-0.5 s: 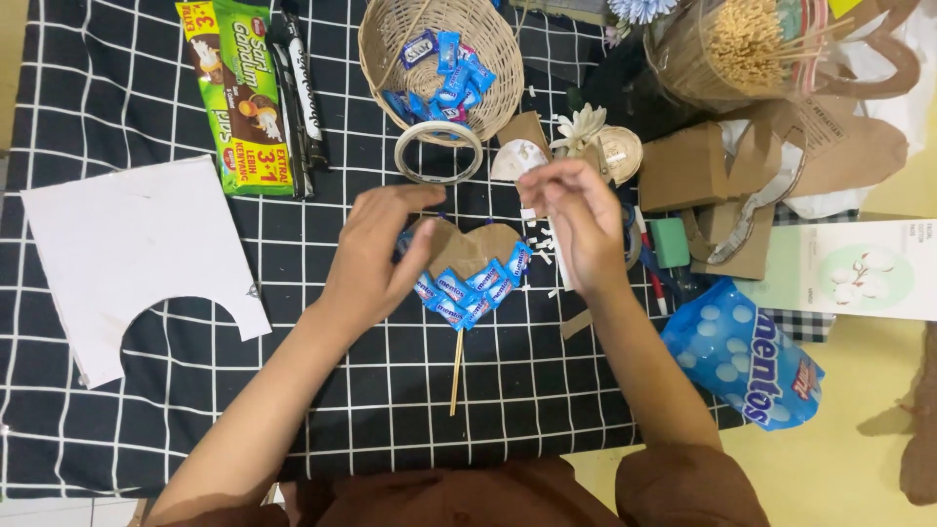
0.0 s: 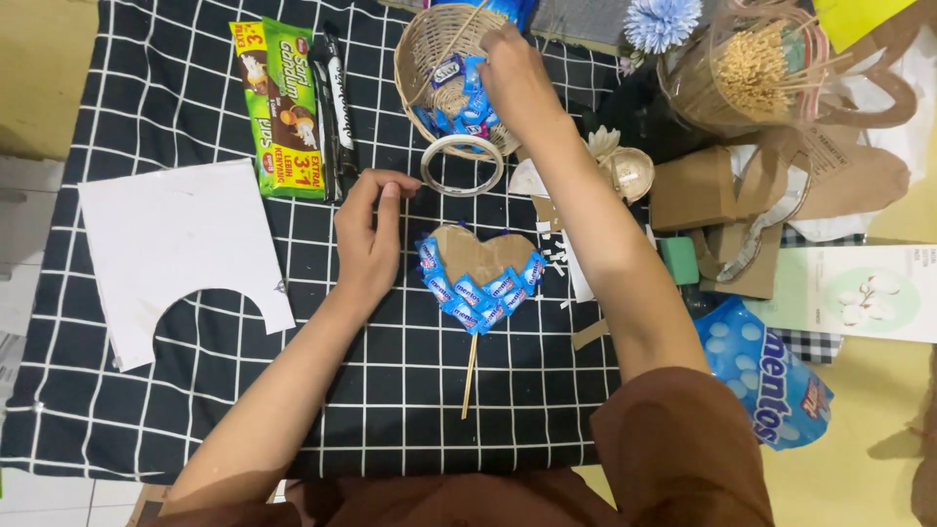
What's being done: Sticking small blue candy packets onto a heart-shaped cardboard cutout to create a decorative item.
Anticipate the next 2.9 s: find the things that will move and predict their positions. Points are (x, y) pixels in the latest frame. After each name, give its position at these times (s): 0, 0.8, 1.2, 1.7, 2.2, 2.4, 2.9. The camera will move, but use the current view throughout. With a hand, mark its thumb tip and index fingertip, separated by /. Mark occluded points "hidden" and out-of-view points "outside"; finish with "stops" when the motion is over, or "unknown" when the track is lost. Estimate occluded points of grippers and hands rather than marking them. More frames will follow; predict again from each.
small blue candy packet: hidden (491, 191) (502, 271) (502, 276) (502, 283) (505, 284) (503, 295)
left hand: (389, 183)/(414, 187) (451, 221)/(451, 216) (485, 261)/(479, 288) (482, 268)/(478, 304) (494, 286)/(483, 317) (493, 295)/(485, 319) (497, 304)/(486, 331)
right hand: (483, 65)/(488, 64) (497, 181)/(486, 163) (530, 230)/(509, 214) (492, 300)/(529, 307) (504, 294)/(520, 309) (491, 311)/(522, 311) (502, 305)/(515, 320)

